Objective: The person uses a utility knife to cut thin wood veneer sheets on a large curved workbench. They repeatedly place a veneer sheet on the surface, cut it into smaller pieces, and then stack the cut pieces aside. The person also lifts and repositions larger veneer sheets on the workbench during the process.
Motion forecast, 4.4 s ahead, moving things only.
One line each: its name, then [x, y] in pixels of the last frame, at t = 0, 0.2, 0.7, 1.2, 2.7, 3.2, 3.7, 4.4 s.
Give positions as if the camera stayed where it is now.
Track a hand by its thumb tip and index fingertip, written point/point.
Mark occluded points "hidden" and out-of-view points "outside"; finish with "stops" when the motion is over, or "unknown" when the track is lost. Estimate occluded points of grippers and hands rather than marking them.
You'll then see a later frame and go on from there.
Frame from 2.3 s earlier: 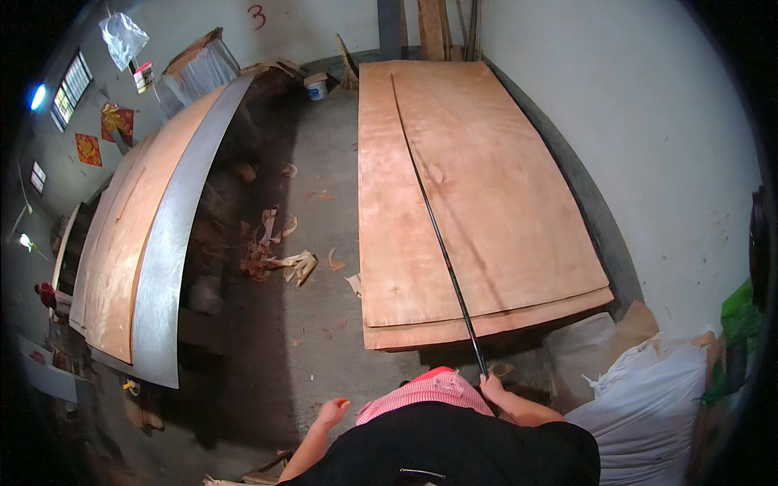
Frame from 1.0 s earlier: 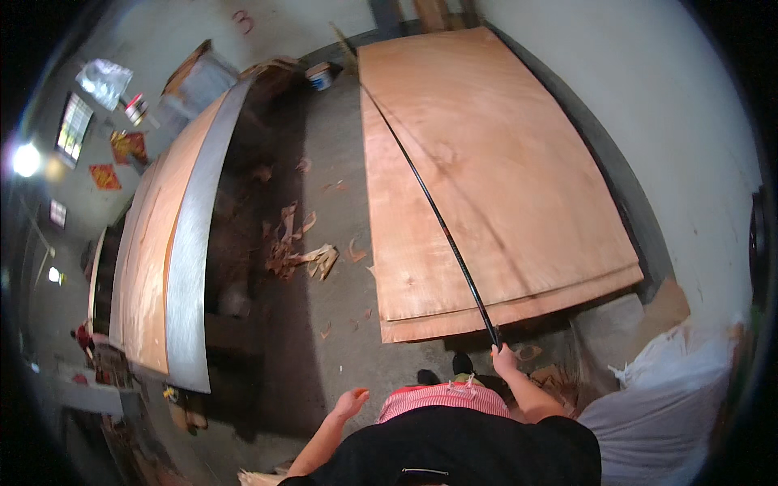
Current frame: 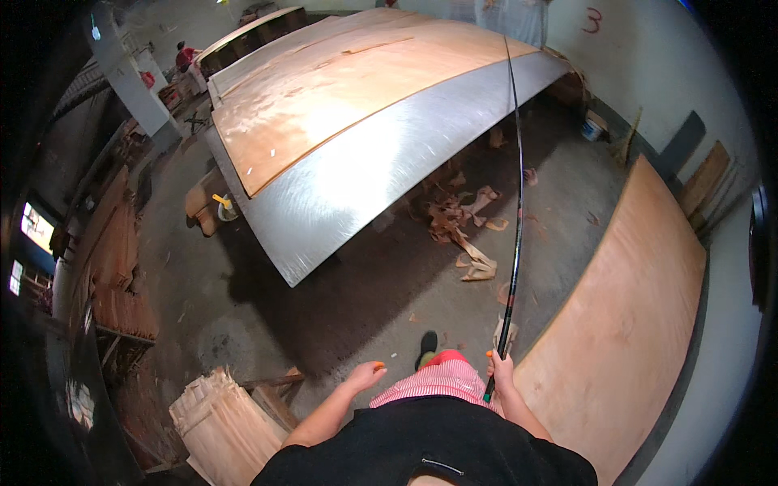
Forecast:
long black rod: [520, 213] [493, 180] [460, 129] [438, 118] [429, 109] [397, 114] [383, 100] [395, 113]
large veneer sheet with knot hole: [359, 85] [359, 85] [359, 85] [320, 103] [336, 117] [364, 104] [393, 97] [438, 77]
dark utility knife: hidden hidden hidden [430, 240] [424, 198] [361, 202] [433, 210] [513, 183]
left hand: [385, 371]/[383, 365] [377, 335]/[377, 330] [287, 227]/[287, 223] [267, 192]/[252, 189] [296, 244]/[300, 255] [327, 195]/[341, 206] [291, 177]/[284, 170] [451, 166]/[450, 171]
right hand: [494, 349]/[492, 354] [474, 307]/[470, 312] [451, 240]/[446, 245] [440, 223]/[434, 229] [418, 199]/[412, 207] [349, 195]/[351, 199] [426, 214]/[445, 213] [513, 187]/[525, 188]

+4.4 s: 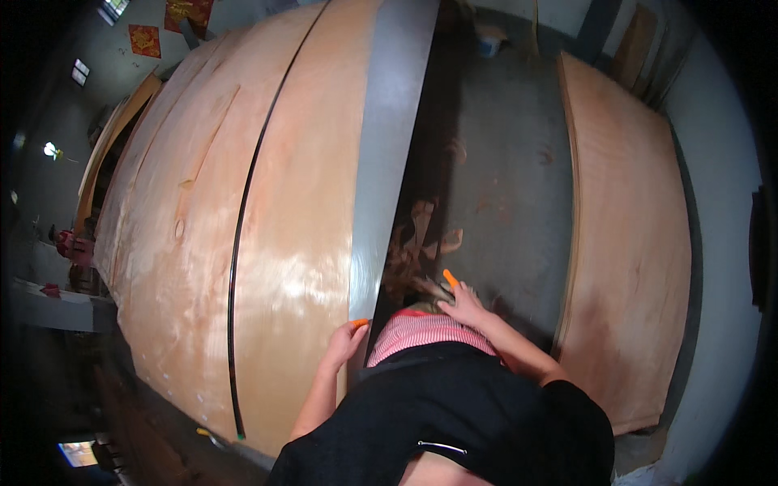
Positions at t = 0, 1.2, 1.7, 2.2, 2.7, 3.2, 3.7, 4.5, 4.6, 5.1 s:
long black rod: [246, 194] [246, 194] [246, 194] [246, 194] [246, 194] [246, 194] [253, 194] [168, 161] [168, 161] [188, 152]
large veneer sheet with knot hole: [267, 207] [273, 149] [278, 123] [265, 124] [255, 138] [237, 148] [237, 148] [202, 192] [209, 189] [212, 177]
dark utility knife: [438, 292] [375, 121] [367, 87] [385, 84] [412, 105] [328, 108] [278, 113] [287, 96] [298, 90] [273, 91]
left hand: [365, 326]/[366, 322] [324, 270]/[332, 261] [321, 272]/[325, 267] [329, 275]/[333, 273] [342, 253]/[359, 250] [222, 173]/[240, 170] [224, 168]/[233, 165] [223, 193]/[205, 211] [240, 182]/[220, 200] [209, 207]/[197, 208]
right hand: [442, 305]/[453, 283] [369, 124]/[375, 133] [354, 84]/[358, 90] [374, 86]/[375, 91] [397, 99]/[398, 108] [325, 110]/[326, 114] [280, 115]/[268, 125] [290, 92]/[277, 92] [304, 84]/[290, 84] [274, 93]/[267, 89]

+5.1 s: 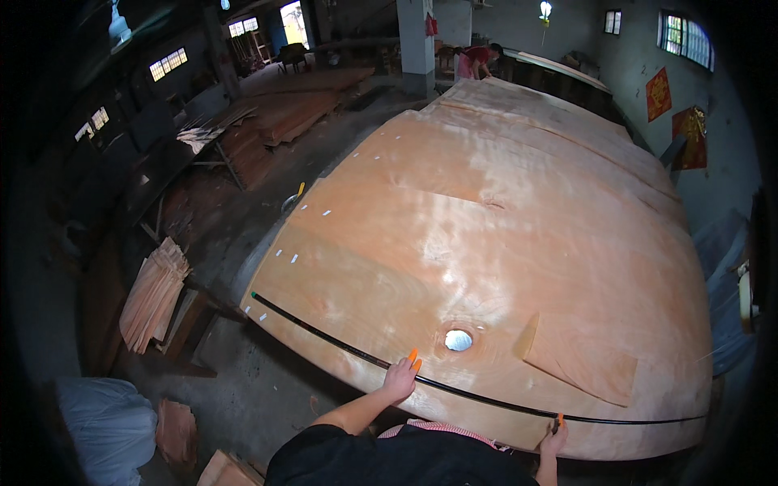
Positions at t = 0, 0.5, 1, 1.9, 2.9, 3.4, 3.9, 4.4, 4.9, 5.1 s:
long black rod: [456, 391] [442, 369] [485, 318] [517, 238] stops
small rectangular veneer sheet: [580, 362] [580, 362] [580, 362] [582, 362] [561, 354] [518, 342] [487, 400] [487, 397] [478, 401] [487, 387]
dark utility knife: [554, 428] [533, 444] [554, 411] [560, 404] [543, 390] [521, 412] [552, 449] [550, 461] [535, 470] [543, 462]
left hand: [414, 377]/[418, 361] [418, 366]/[413, 359] [442, 308]/[439, 304] [520, 354]/[529, 331] [480, 358]/[481, 347] [468, 309]/[468, 307] [393, 392]/[413, 395] [439, 339]/[439, 329] [438, 333]/[438, 330] [444, 321]/[446, 315]
right hand: [551, 429]/[561, 419] [527, 446]/[537, 435] [552, 413]/[559, 404] [551, 402]/[559, 397] [543, 380]/[536, 381] [518, 402]/[508, 399] [562, 437]/[559, 431] [556, 445]/[553, 450] [542, 453]/[540, 459] [548, 448]/[546, 454]

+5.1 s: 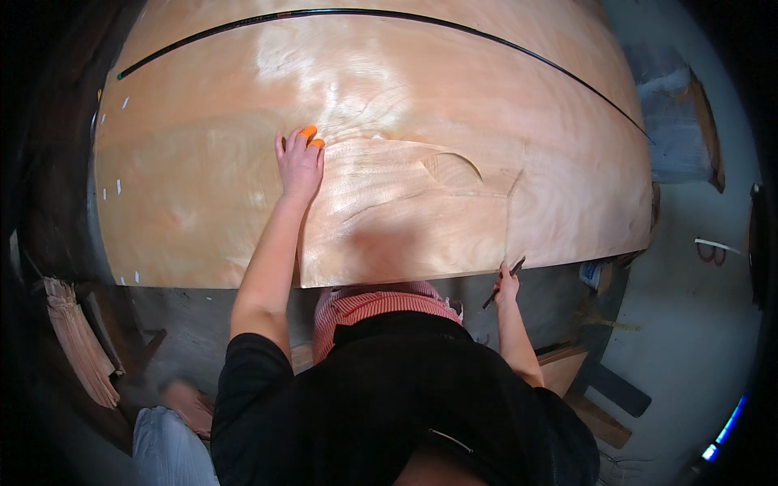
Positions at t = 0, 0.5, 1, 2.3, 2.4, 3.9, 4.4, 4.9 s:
small rectangular veneer sheet: [411, 213] [401, 201] [401, 201] [401, 201] [401, 201] [409, 212] [423, 225] [502, 124]
dark utility knife: [504, 281] [431, 231] [332, 188] [365, 144] [365, 143] [422, 155] [466, 174] [611, 143]
left hand: [321, 152]/[319, 142] [309, 174]/[294, 151] [304, 174]/[299, 156] [325, 175]/[312, 157] [330, 177]/[321, 159] [331, 173]/[307, 149] [321, 209]/[282, 178] [348, 257]/[338, 225]
right hand: [504, 263]/[504, 270] [433, 243]/[432, 240] [352, 207]/[342, 190] [382, 145]/[380, 141] [383, 145]/[381, 141] [433, 165]/[432, 156] [485, 185]/[481, 172] [605, 147]/[613, 147]

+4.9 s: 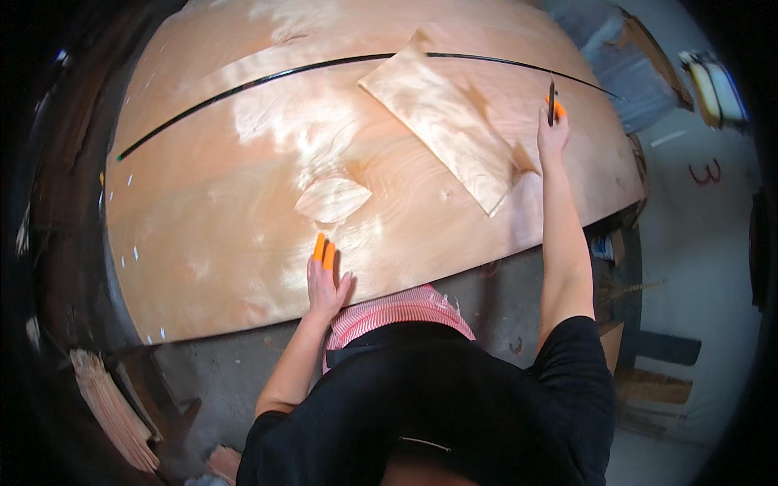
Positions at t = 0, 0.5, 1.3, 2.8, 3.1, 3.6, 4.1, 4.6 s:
dark utility knife: [552, 102] [737, 174] [691, 137] [400, 236] [399, 226] [380, 228] [339, 196] [317, 196]
white tape strip: hidden [673, 129] [669, 122] [392, 261] [381, 250] [385, 248] [350, 225] [318, 213]
left hand: [347, 274]/[331, 247] [353, 298]/[347, 274] [377, 337]/[366, 323] [384, 250]/[383, 242] [370, 245]/[368, 237] [326, 234]/[313, 219] [322, 237]/[306, 219] [323, 234]/[301, 220]
right hand: [548, 108]/[556, 105] [728, 154]/[721, 155] [686, 120]/[687, 121] [390, 252]/[394, 240] [384, 249]/[386, 236] [385, 243]/[382, 243] [337, 214]/[343, 218] [320, 213]/[324, 214]

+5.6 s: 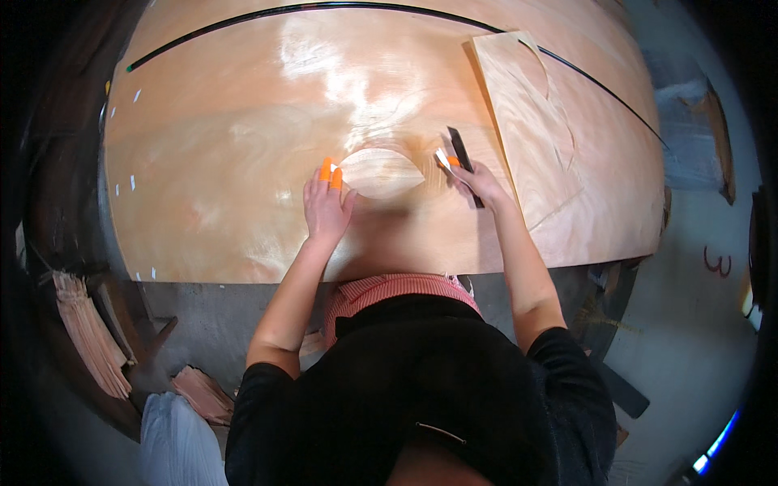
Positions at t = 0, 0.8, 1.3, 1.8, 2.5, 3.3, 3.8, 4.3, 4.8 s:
small rectangular veneer sheet: [530, 128] [530, 128] [530, 128] [530, 128] [530, 128] [530, 128] [530, 128] [528, 131] [426, 275]
dark utility knife: [464, 164] [441, 178] [435, 192] [413, 154] [388, 145] [401, 188] [502, 212] [522, 212] [399, 309]
white tape strip: [445, 163] [428, 180] [429, 190] [405, 173] [388, 156] [392, 202] stops
left hand: [357, 198]/[339, 169] [410, 218]/[408, 182] [417, 211]/[421, 182] [378, 190]/[376, 165] [372, 177]/[371, 170] [380, 228]/[383, 199] [389, 247]/[398, 214] [379, 221]/[375, 193] [412, 267]/[426, 269]
right hand: [450, 169]/[450, 174] [433, 192]/[436, 180] [434, 207]/[439, 203] [411, 171]/[407, 174] [400, 162]/[404, 165] [393, 204]/[392, 209] [490, 216]/[490, 211] [519, 216]/[526, 213] [404, 313]/[406, 304]

